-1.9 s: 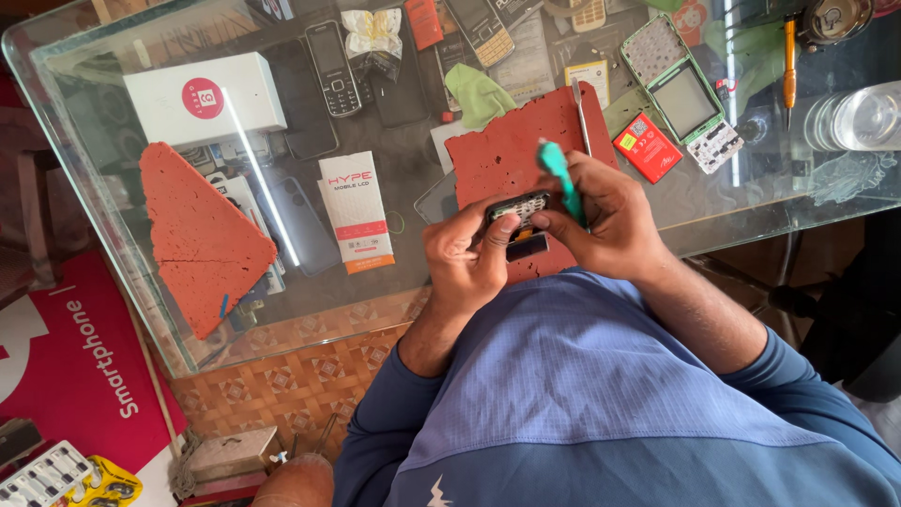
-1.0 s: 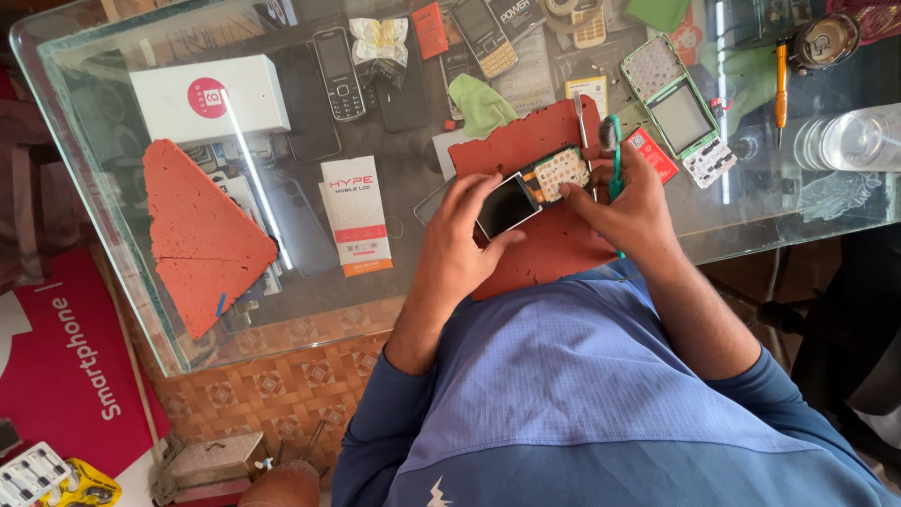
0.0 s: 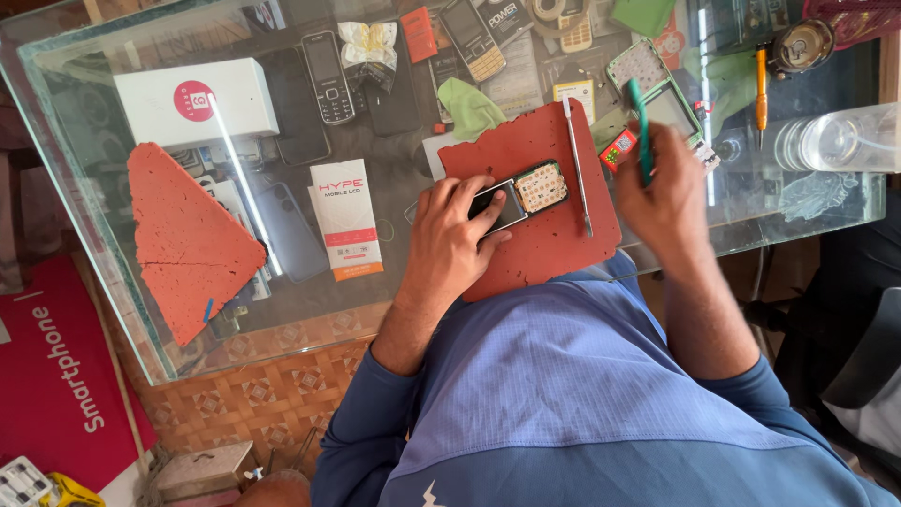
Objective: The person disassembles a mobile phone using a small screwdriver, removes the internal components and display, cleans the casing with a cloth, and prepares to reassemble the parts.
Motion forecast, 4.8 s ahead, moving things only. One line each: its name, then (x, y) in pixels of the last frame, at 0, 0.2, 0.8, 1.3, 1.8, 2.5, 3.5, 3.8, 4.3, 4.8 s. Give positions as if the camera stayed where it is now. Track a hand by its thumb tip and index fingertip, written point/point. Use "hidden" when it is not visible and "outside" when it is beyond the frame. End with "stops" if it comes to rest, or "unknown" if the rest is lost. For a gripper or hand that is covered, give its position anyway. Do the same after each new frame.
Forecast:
opened phone body with display: (517, 197) (519, 199) (525, 191) (522, 185) (522, 182) (528, 176) (520, 176) (523, 178) stops
green-handled brush: (641, 130) (720, 96) (720, 111) (731, 124) stops
light green cleaning cloth: hidden hidden hidden hidden hidden (558, 230) (510, 178) (497, 186) (519, 192) (485, 208)
left hand: (510, 238)/(501, 197) (508, 235)/(502, 194) (507, 235)/(489, 186) (505, 227)/(479, 182) (505, 222)/(479, 177) (503, 225)/(451, 168) (501, 225)/(440, 169) stops
right hand: (627, 159)/(637, 134) (720, 138)/(736, 104) (720, 133)/(732, 122) (636, 242)/(634, 237) (629, 173)/(641, 157) (570, 240)/(571, 225) (520, 222)/(508, 193) (516, 226)/(499, 200) (521, 229)/(511, 198) (506, 240)/(491, 216)

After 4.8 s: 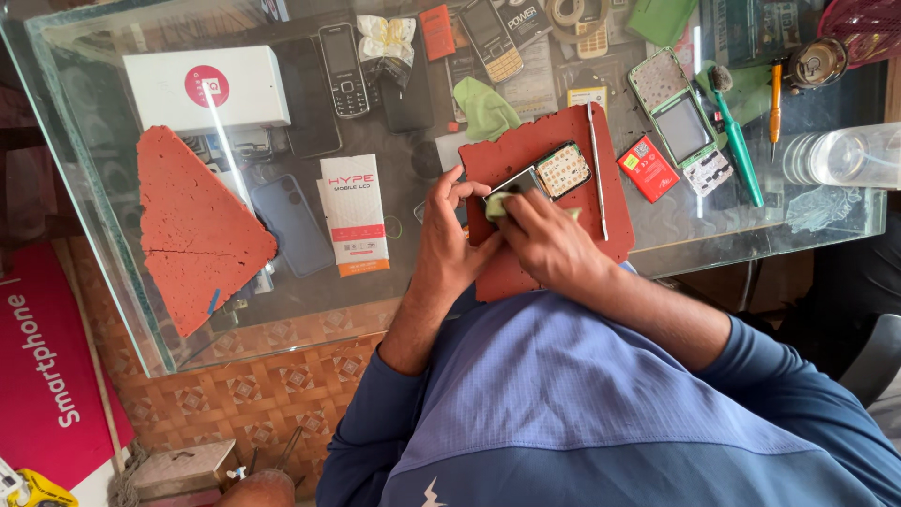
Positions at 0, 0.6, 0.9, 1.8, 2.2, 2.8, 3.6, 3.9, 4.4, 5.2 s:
light green cleaning cloth: (497, 206) (530, 199) (536, 173) (519, 204) (533, 175) (507, 216) (516, 211) (545, 170) (542, 172) (792, 79)
left hand: (509, 230)/(460, 163) (512, 229)/(468, 162) (512, 230)/(471, 165) (511, 230)/(476, 169) (514, 229)/(480, 169) (509, 232)/(482, 169) (509, 227)/(485, 173) (521, 229)/(484, 173) (520, 230)/(485, 174) (499, 223)/(460, 164)
right hand: (516, 239)/(502, 215) (533, 237)/(531, 214) (539, 218)/(531, 193) (529, 230)/(523, 208) (537, 215)/(531, 187) (531, 247)/(517, 220) (526, 245)/(515, 223) (548, 216)/(541, 185) (550, 217)/(539, 187) (680, 134)/(719, 98)

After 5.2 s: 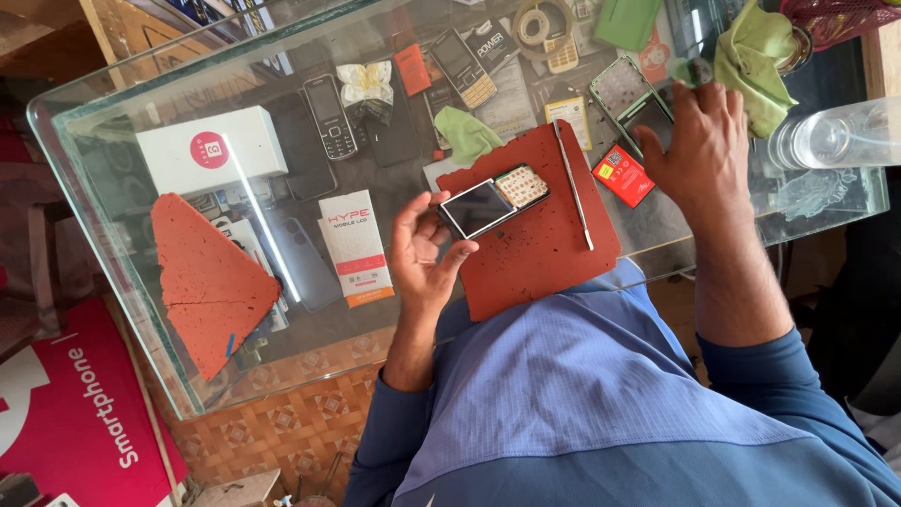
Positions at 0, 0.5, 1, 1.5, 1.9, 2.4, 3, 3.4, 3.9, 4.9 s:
opened phone body with display: (496, 200) (522, 199) (453, 204) (461, 204) (474, 211) (479, 221) (505, 269) stops
green phone front casing: (632, 101) (621, 118) (547, 219) (529, 226) stops
white keypad membrane: (683, 167) (683, 167) (683, 167) (682, 166) (674, 173) (538, 226) (516, 244) stops
left hand: (474, 246)/(430, 196) (510, 253)/(475, 196) (442, 252)/(404, 210) (470, 251)/(421, 203) (479, 220)/(442, 188) (472, 204)/(472, 201) (506, 261)/(516, 230) (508, 265)/(514, 220) (510, 263)/(518, 221) (506, 264)/(513, 216)
right hand: (646, 136)/(677, 97) (648, 119)/(642, 109) (568, 215)/(559, 186) (678, 183)/(706, 148) (683, 176)/(690, 174) (561, 214)/(561, 201) (533, 238)/(540, 231) stops

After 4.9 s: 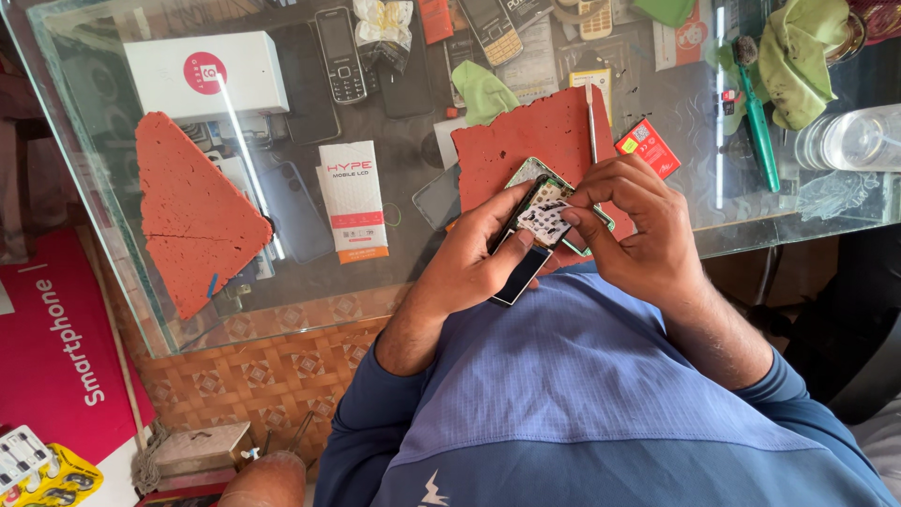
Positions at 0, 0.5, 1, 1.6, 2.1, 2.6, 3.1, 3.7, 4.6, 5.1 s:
opened phone body with display: (532, 239) (534, 239) (535, 239) (539, 239) (549, 234) (554, 232) (550, 238) (550, 243) (558, 247) (560, 248)
white keypad membrane: (545, 220) (545, 222) (548, 223) (551, 219) (556, 218) (562, 228) (560, 237) (560, 242) (564, 228) (568, 231)
left hand: (530, 233)/(542, 184) (533, 234)/(544, 183) (537, 225)/(546, 189) (542, 230)/(553, 192) (541, 230)/(551, 195) (542, 241)/(543, 206) (542, 247)/(545, 217) (544, 252)/(547, 220) (545, 239)/(560, 211) (553, 239)/(562, 223)
right hand: (566, 214)/(579, 203) (567, 215)/(575, 207) (567, 215)/(576, 206) (566, 207)/(582, 196) (565, 207)/(592, 204) (567, 232)/(585, 248) (566, 239)/(581, 242) (571, 230)/(609, 225) (605, 224)/(584, 181) (578, 220)/(550, 208)

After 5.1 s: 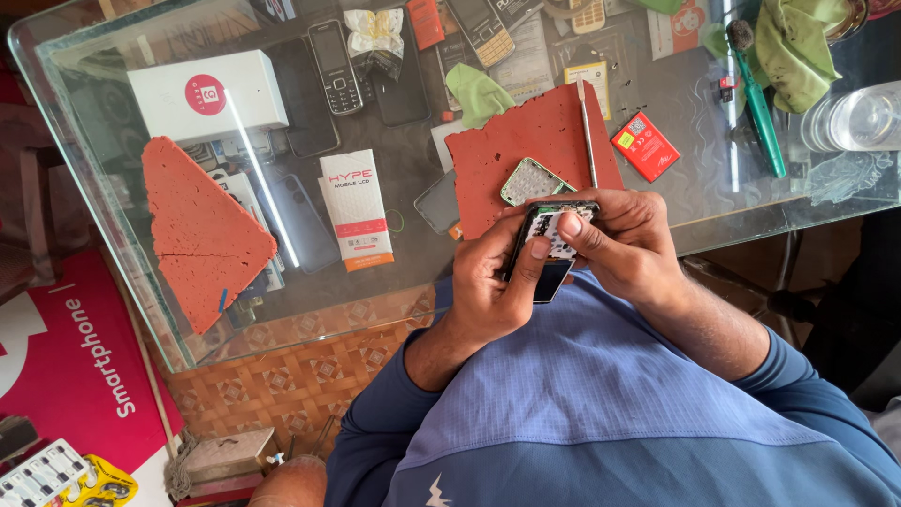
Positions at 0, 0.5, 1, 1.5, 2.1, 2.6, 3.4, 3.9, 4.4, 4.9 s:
opened phone body with display: (553, 249) (553, 240) (546, 245) (543, 235) (553, 238) (523, 242) (472, 192) (505, 188) (506, 179) (414, 194)
green phone front casing: (539, 187) (539, 187) (539, 187) (539, 187) (539, 187) (539, 187) (539, 187) (538, 201) (538, 210) (538, 216)
white keypad membrane: (559, 232) (561, 229) (559, 223) (549, 224) (566, 236) (537, 224) (500, 234) (523, 244) (524, 235) (435, 229)
left hand: (545, 241)/(554, 224) (541, 231)/(550, 208) (537, 224)/(552, 220) (551, 232)/(554, 220) (554, 249)/(563, 223) (518, 236)/(533, 218) (489, 227)/(483, 173) (505, 233)/(514, 188) (504, 218)/(510, 177) (422, 207)/(423, 186)
right hand: (570, 220)/(543, 210) (556, 224)/(551, 210) (585, 203)/(558, 202) (568, 227)/(551, 204) (577, 225)/(557, 207) (547, 206)/(537, 195) (537, 225)/(528, 222) (543, 251)/(538, 224) (546, 243)/(543, 231) (543, 241)/(557, 187)

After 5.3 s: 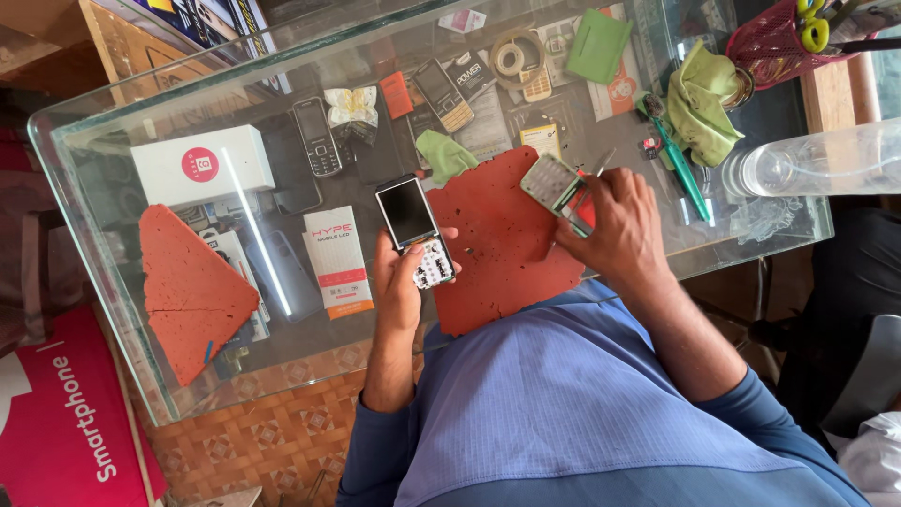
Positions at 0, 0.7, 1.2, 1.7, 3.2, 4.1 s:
opened phone body with display: (415, 231) (461, 221) (440, 228) (444, 223) stops
light green cleaning cloth: (703, 106) (703, 106) (703, 106) (732, 102) (567, 201) (503, 196)
green phone front casing: (563, 194) (597, 169) (549, 220) (549, 220) (547, 213) (577, 194)
white keypad membrane: (431, 263) (468, 256) (434, 258) hidden (432, 248) (432, 248)
metal pry tool: (598, 172) (602, 239) (617, 233) stops
left hand: (417, 244)/(419, 221) (462, 232)/(464, 223) (438, 241)/(425, 206) (488, 237)/(444, 199) (550, 238)/(541, 217) (518, 254)/(508, 225)
right hand: (562, 223)/(584, 179) (586, 207)/(620, 159) (618, 169)/(625, 145) (714, 116)/(723, 119) (565, 230)/(553, 206) (520, 227)/(509, 210)

